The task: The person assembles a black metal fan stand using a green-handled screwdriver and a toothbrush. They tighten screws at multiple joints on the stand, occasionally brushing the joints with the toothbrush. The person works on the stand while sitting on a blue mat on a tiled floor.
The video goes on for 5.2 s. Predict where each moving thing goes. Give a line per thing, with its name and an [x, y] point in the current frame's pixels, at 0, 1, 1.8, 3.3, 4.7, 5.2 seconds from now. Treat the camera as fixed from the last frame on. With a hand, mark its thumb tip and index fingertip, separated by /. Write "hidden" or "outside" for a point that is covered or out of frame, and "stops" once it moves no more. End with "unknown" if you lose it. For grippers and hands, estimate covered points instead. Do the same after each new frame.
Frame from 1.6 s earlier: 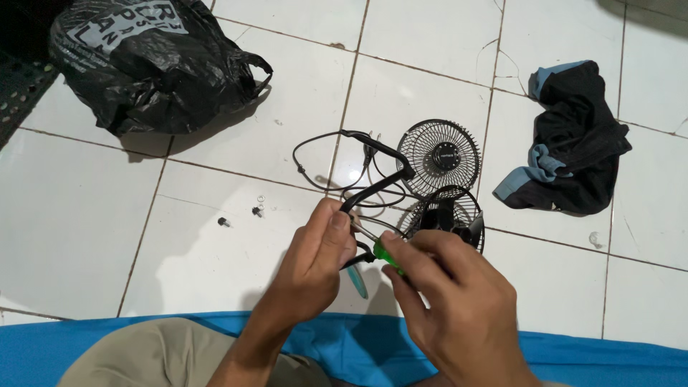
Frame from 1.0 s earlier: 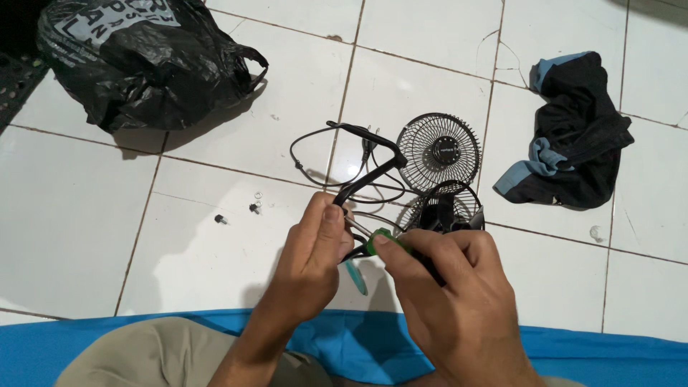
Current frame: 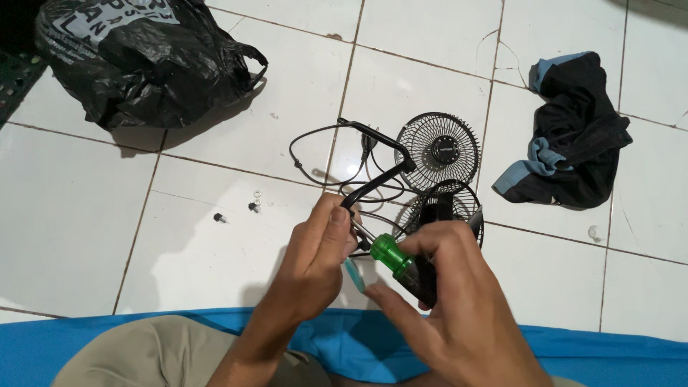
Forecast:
black metal fan stand: [371, 185] [360, 174] [355, 175] [363, 206] [370, 199] [371, 184]
green-handled screwdriver: [391, 255] [380, 248] [380, 248] [397, 283] [406, 263] [400, 250]
left hand: [340, 206]/[359, 222] [316, 201]/[354, 200] [322, 216]/[346, 205] [371, 287]/[358, 231] [360, 244]/[351, 216] [341, 226]/[350, 205]
right hand: [376, 283]/[405, 248] [399, 274]/[390, 243] [386, 275]/[395, 240] [425, 290]/[415, 286] [423, 284]/[415, 242] [424, 256]/[412, 239]

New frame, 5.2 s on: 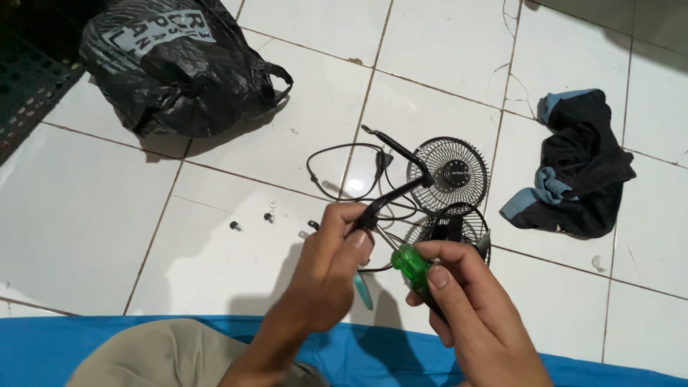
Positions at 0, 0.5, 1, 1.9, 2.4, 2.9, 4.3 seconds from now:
black metal fan stand: [387, 199] [398, 208] [403, 216] [399, 223] [396, 220] [379, 215] [407, 222]
green-handled screwdriver: [411, 263] [426, 264] [433, 272] [427, 297] [421, 291] [420, 293] [436, 290]
left hand: [357, 237]/[365, 218] [377, 255]/[383, 224] [393, 284]/[377, 252] [372, 279]/[368, 262] [372, 283]/[370, 263] [352, 272]/[361, 254] [384, 287]/[378, 250]
right hand: [434, 270]/[422, 253] [432, 288]/[425, 249] [441, 293]/[439, 258] [419, 323]/[428, 277] [418, 303]/[421, 278] [409, 309]/[408, 293] [431, 311]/[436, 258]

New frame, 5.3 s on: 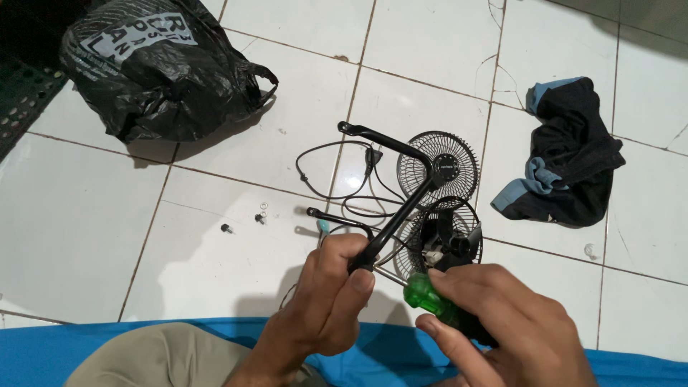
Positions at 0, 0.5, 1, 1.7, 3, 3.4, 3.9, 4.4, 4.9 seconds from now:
black metal fan stand: [400, 216] [374, 204] [334, 219] [329, 231] [362, 249] [352, 311] [343, 320] [309, 273] [304, 214]
green-handled screwdriver: [426, 295] [404, 271] [370, 258] [394, 253] [397, 249] [388, 264] [397, 279] [389, 283] [388, 272]
left hand: [365, 280]/[371, 264] [347, 245]/[355, 211] [313, 231]/[332, 202] [320, 233]/[340, 204] [328, 247]/[314, 180] [333, 262]/[342, 245] [343, 287]/[353, 273] [333, 259]/[351, 244] [342, 263]/[348, 230]
right hand: [425, 326]/[435, 278] [417, 276]/[403, 260] [384, 268]/[372, 246] [367, 260]/[380, 223] [372, 254]/[375, 248] [351, 269]/[359, 253] [361, 275]/[368, 260] [357, 279]/[362, 258] [359, 267]/[366, 252]

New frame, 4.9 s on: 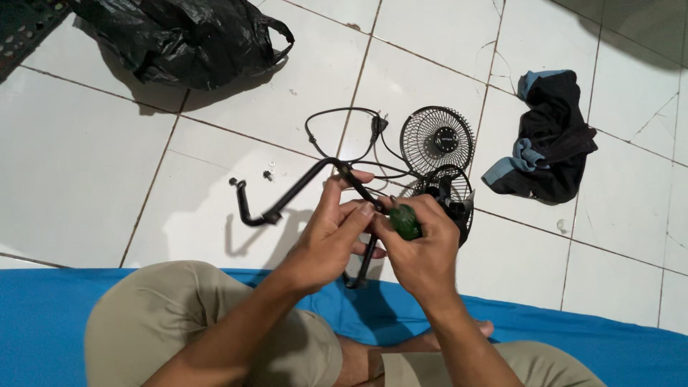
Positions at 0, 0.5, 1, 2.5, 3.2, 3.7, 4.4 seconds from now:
black metal fan stand: [328, 163] [289, 142] [298, 151] [345, 216] [329, 158] [308, 131] [335, 165]
green-handled screwdriver: [404, 220] [388, 214] [387, 219] [396, 214] [396, 214] [405, 208] [423, 219]
left hand: [362, 211]/[366, 183] [338, 178]/[336, 157] [344, 182]/[342, 161] [350, 202]/[365, 164] [354, 195]/[358, 173] [360, 189]/[367, 171] [381, 220]/[397, 193]
right hand: [377, 215]/[384, 203] [385, 244]/[394, 203] [389, 241]/[394, 204] [404, 224]/[408, 198] [393, 232]/[406, 205] [410, 225]/[416, 196] [394, 223]/[398, 211]

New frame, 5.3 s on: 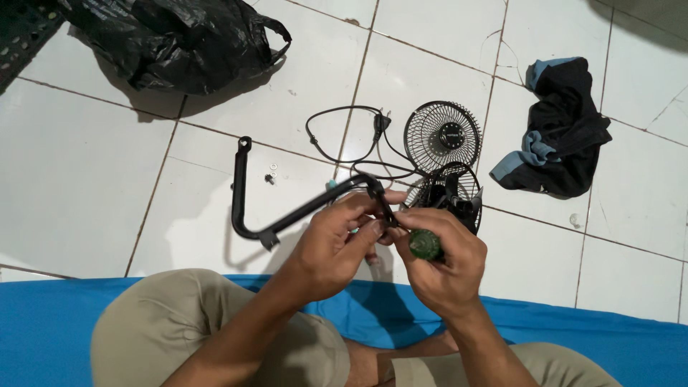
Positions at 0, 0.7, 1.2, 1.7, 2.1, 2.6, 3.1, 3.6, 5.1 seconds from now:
black metal fan stand: [333, 193] [338, 223] [348, 258] [358, 268] [341, 242] [329, 227] [303, 202] [321, 226] [334, 227]
green-handled screwdriver: [425, 244] [430, 244] [433, 244] [438, 238] [444, 229] [425, 217] [401, 222] [400, 221] [393, 233]
left hand: [378, 225]/[401, 196] [376, 226]/[401, 196] [366, 231]/[405, 202] [385, 236]/[411, 202] [391, 244]/[407, 206] [379, 226]/[391, 209] [352, 197]/[361, 178] [356, 199]/[365, 175] [351, 204]/[370, 174]
right hand: [398, 230]/[404, 215] [397, 235]/[403, 220] [399, 237]/[406, 224] [405, 238]/[411, 224] [404, 235]/[418, 227] [395, 232]/[417, 200] [394, 241]/[407, 207] [400, 238]/[409, 211] [391, 253]/[404, 217]

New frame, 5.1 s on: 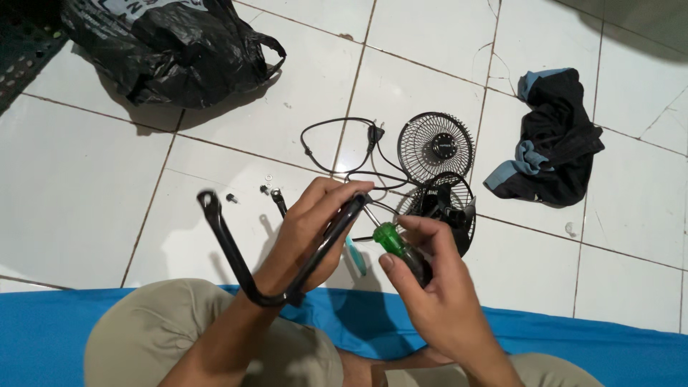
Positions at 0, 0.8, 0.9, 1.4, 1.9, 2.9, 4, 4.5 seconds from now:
black metal fan stand: [331, 234] [313, 187] [299, 172] [326, 222] [311, 219] [313, 233] [303, 226] [306, 230]
green-handled screwdriver: [390, 240] [381, 237] [378, 238] [372, 241] [382, 238] [383, 247] [381, 238] [377, 237]
left hand: [348, 212]/[366, 182] [336, 189]/[361, 192] [328, 180]/[357, 195] [349, 198]/[362, 198] [341, 193]/[365, 186] [347, 196]/[368, 200] [341, 194]/[364, 192] [337, 194]/[360, 192]
right hand: [389, 260]/[401, 224] [385, 254]/[383, 224] [381, 256]/[383, 226] [380, 256]/[375, 227] [376, 263]/[387, 221] [408, 248]/[388, 238] [400, 246]/[394, 222] [379, 251]/[380, 219]

